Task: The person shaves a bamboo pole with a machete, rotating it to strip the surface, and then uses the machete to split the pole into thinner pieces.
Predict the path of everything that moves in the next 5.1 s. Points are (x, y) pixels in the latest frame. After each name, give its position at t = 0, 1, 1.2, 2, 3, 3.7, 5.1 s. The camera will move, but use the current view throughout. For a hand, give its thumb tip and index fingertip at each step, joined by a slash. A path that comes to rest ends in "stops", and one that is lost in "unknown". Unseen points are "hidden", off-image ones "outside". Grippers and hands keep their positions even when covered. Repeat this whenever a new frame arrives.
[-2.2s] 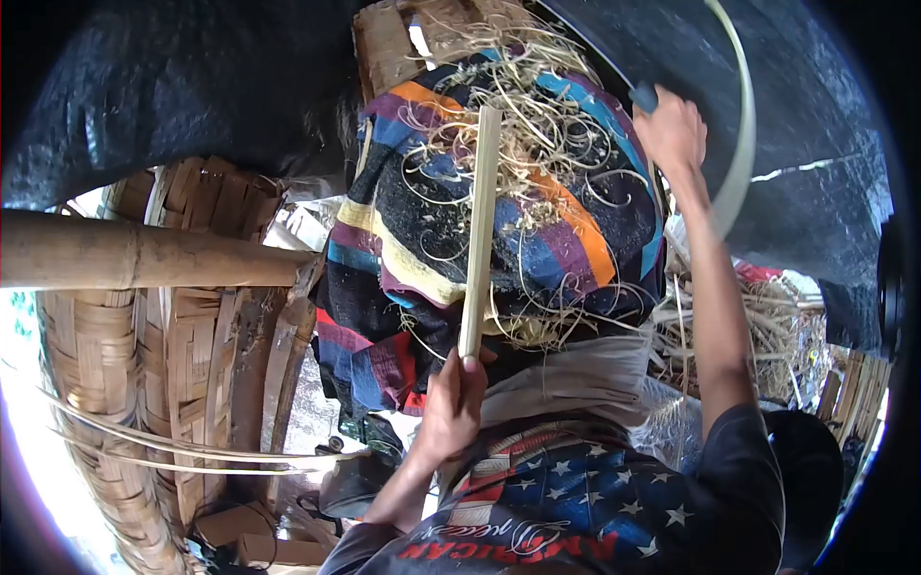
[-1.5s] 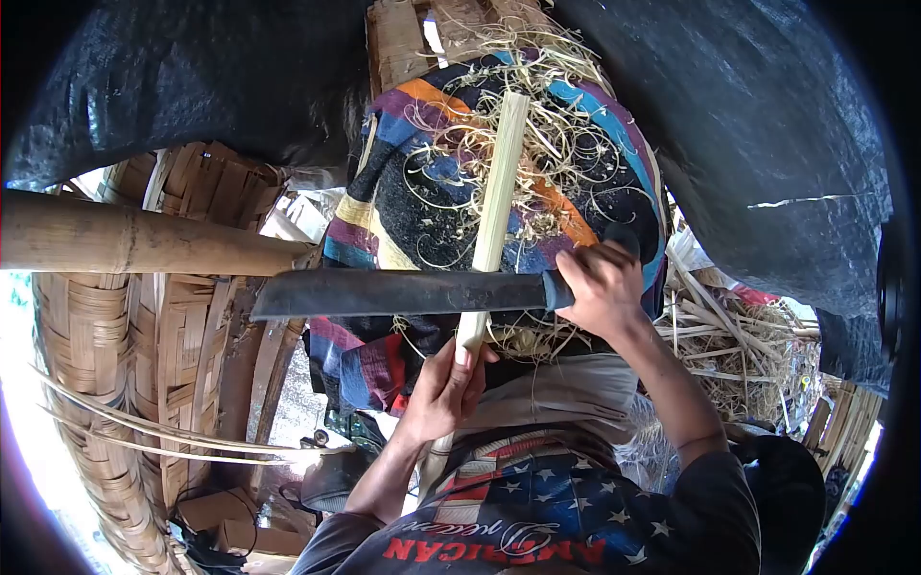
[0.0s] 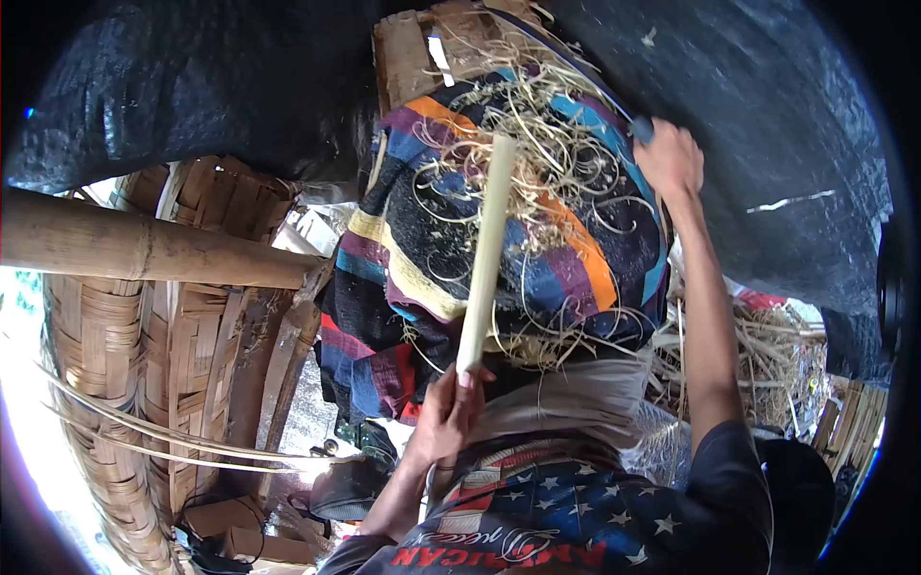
machete with dark blade and blue handle: (578, 69) (568, 76) (526, 85) (589, 62) (557, 78) (489, 189) (443, 258)
long pale split bamboo strip: (482, 287) (474, 281) (485, 286) (485, 304) (471, 291) (478, 288) (438, 284)
left hand: (468, 373)/(487, 379) (465, 361)/(483, 367) (470, 356)/(493, 365) (474, 371)/(488, 377) (457, 362)/(485, 372) (455, 358)/(486, 366) (423, 347)/(459, 354)
right hand: (641, 138)/(650, 131) (634, 144)/(643, 133) (608, 189)/(618, 179) (640, 144)/(650, 141) (628, 168)/(638, 159) (611, 202)/(608, 172) (559, 220)/(568, 205)

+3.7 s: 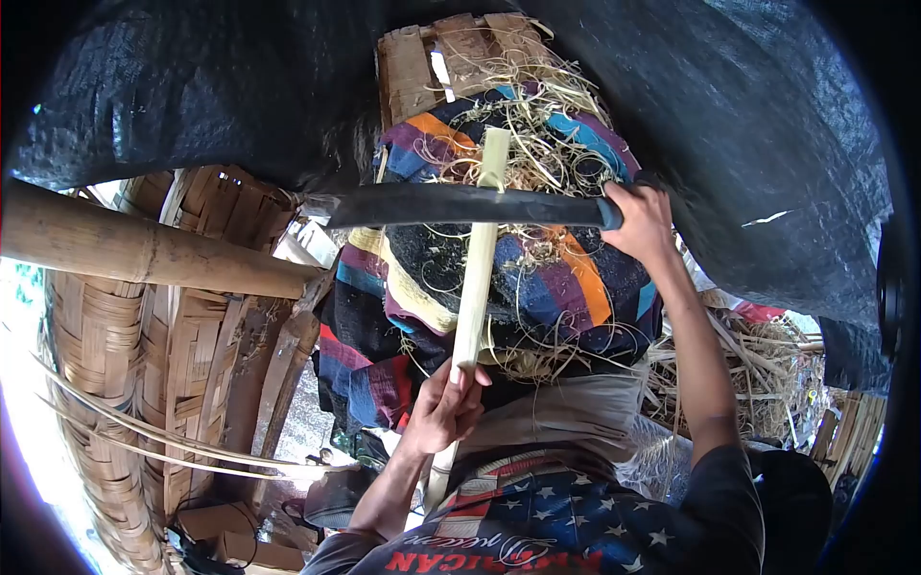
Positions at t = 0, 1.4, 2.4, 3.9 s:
machete with dark blade and blue handle: (486, 206) (440, 272) (436, 301) (500, 176)
long pale split bamboo strip: (473, 302) (440, 298) (452, 274) (457, 288)
left hand: (450, 369)/(480, 378) (419, 358)/(454, 366) (429, 350)/(467, 361) (461, 363)/(467, 330)
right hand: (605, 218)/(602, 190) (553, 236)/(561, 222) (549, 271)/(549, 244) (576, 224)/(588, 213)

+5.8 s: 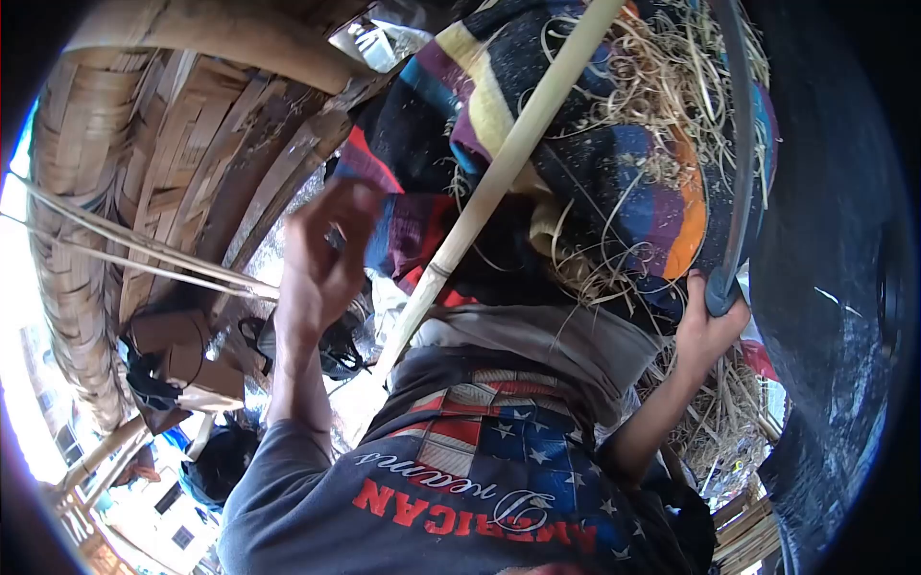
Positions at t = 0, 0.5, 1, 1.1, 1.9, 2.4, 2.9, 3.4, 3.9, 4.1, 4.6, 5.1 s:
machete with dark blade and blue handle: (743, 151) (672, 132) (566, 143) (551, 141) (839, 208) (848, 285) (829, 267) (824, 256) (821, 251) (816, 264) (805, 247) (816, 253)
long pale split bamboo strip: (504, 170) (475, 219) (443, 228) (437, 221) (503, 221) hidden (78, 513) (60, 415) (401, 124) (533, 172) (486, 168) (537, 264)
left hand: (360, 225)/(376, 203) (418, 308)/(406, 304) (394, 287)/(404, 303) (393, 279)/(404, 287) (423, 306)/(395, 278) unknown
right hand: (699, 271)/(703, 275) (641, 274)/(655, 283) (592, 289)/(609, 298) (588, 290)/(605, 301) (711, 330)/(705, 346) (716, 373)/(716, 375) (704, 367)/(706, 370) (697, 358)/(701, 362) (700, 357)/(707, 360) (713, 356)/(714, 364) (713, 339)/(711, 348) (718, 343)/(720, 348)

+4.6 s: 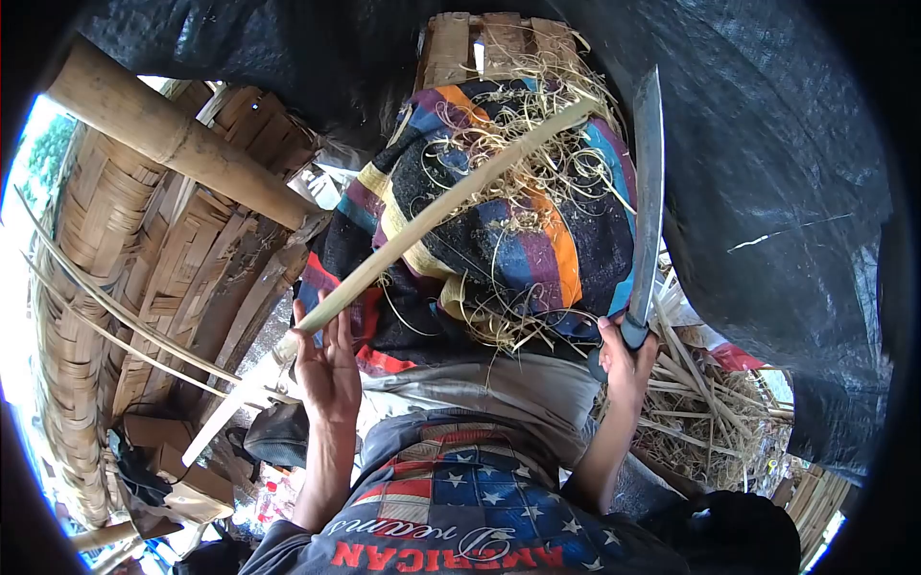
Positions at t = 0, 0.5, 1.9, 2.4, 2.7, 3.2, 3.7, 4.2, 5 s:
machete with dark blade and blue handle: (649, 208) (659, 205) (384, 347) (379, 327) (429, 189) (474, 150) (394, 244) (477, 119) (377, 270)
long pale split bamboo strip: (391, 250) (383, 252) (417, 288) (410, 267) (411, 262) (419, 268) (391, 276) (392, 271) (405, 239)
left hand: (291, 326)/(302, 298) (462, 292)/(506, 307) (387, 371)/(397, 375) (376, 364)/(388, 373) (382, 355)/(397, 367) (387, 364)/(392, 369) (368, 344)/(388, 360) (359, 358)/(380, 369) (373, 344)/(382, 357)
right hand: (606, 318)/(612, 329) (611, 319)/(620, 325) (485, 349)/(481, 327) (497, 295)/(499, 300) (536, 242)/(546, 234) (553, 224)/(565, 213) (501, 266)/(502, 248) (558, 209)/(570, 196) (481, 282)/(488, 274)

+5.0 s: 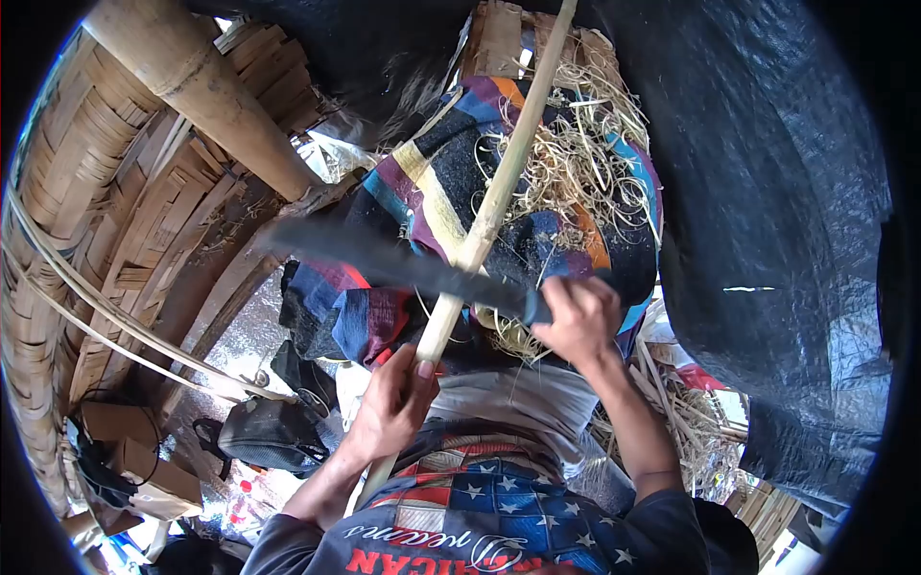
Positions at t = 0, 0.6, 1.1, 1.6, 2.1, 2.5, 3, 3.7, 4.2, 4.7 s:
machete with dark blade and blue handle: (424, 273) (416, 298) (421, 281) (418, 293) (455, 216) (641, 95) (637, 119) (639, 173) (626, 193) (624, 194)
long pale split bamboo strip: (475, 247) (500, 256) (502, 260) (498, 263) (499, 268) (517, 256) (450, 226) (450, 193) stops
left hand: (431, 364)/(434, 377) (451, 355)/(449, 350) (449, 356)/(445, 346) (447, 356)/(438, 342) (442, 360)/(432, 344) (428, 385)/(425, 370) (343, 400)/(336, 397) (398, 183)/(397, 175) (429, 138)/(429, 134) (420, 137)/(420, 150)
right hand: (541, 302)/(553, 297) (523, 304)/(540, 302) (545, 299)/(548, 297) (536, 291)/(549, 295) (571, 254)/(578, 248) (662, 171)/(671, 174) (654, 230)/(662, 238) (634, 274)/(639, 288) (636, 274)/(643, 295) (624, 274)/(636, 290)

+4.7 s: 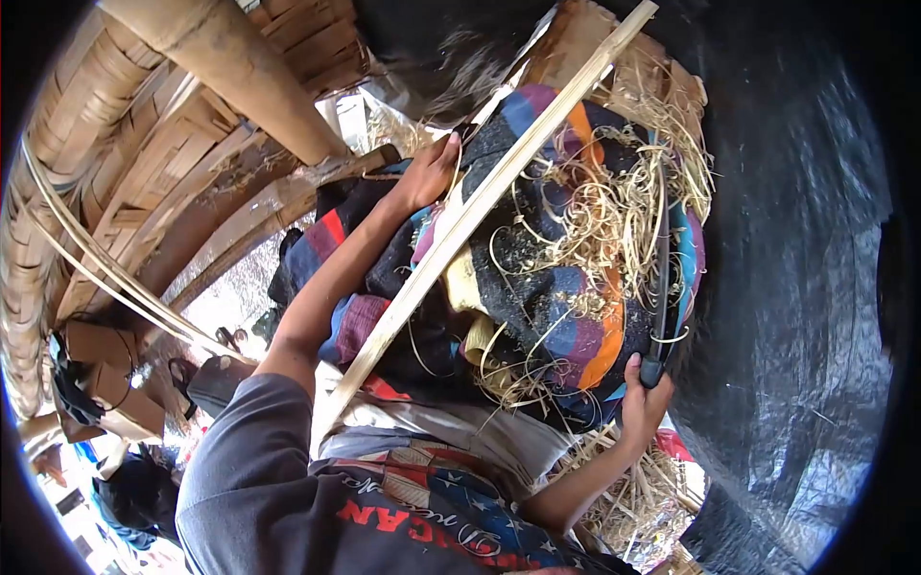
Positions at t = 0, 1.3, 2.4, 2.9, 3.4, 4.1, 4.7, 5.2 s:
machete with dark blade and blue handle: (663, 266) (663, 254) (699, 277) (669, 256) (662, 246) (478, 263) (470, 307) (760, 293)
long pale split bamboo strip: (468, 218) (468, 218) (488, 196) (503, 235) (505, 244) (524, 275) (494, 337) (414, 308)
left hand: (456, 137)/(455, 148) (455, 122)/(453, 106) (531, 233)/(551, 262) (547, 276)/(558, 292) (526, 264)/(549, 293) (530, 326)/(541, 356) (515, 355)/(517, 386) (427, 333)/(438, 359)
right hand: (632, 354)/(638, 371) (633, 354)/(643, 370) (654, 372)/(657, 393) (628, 366)/(630, 382) (621, 362)/(618, 381) (607, 342)/(612, 356) (589, 346)/(605, 353) (719, 371)/(725, 379)

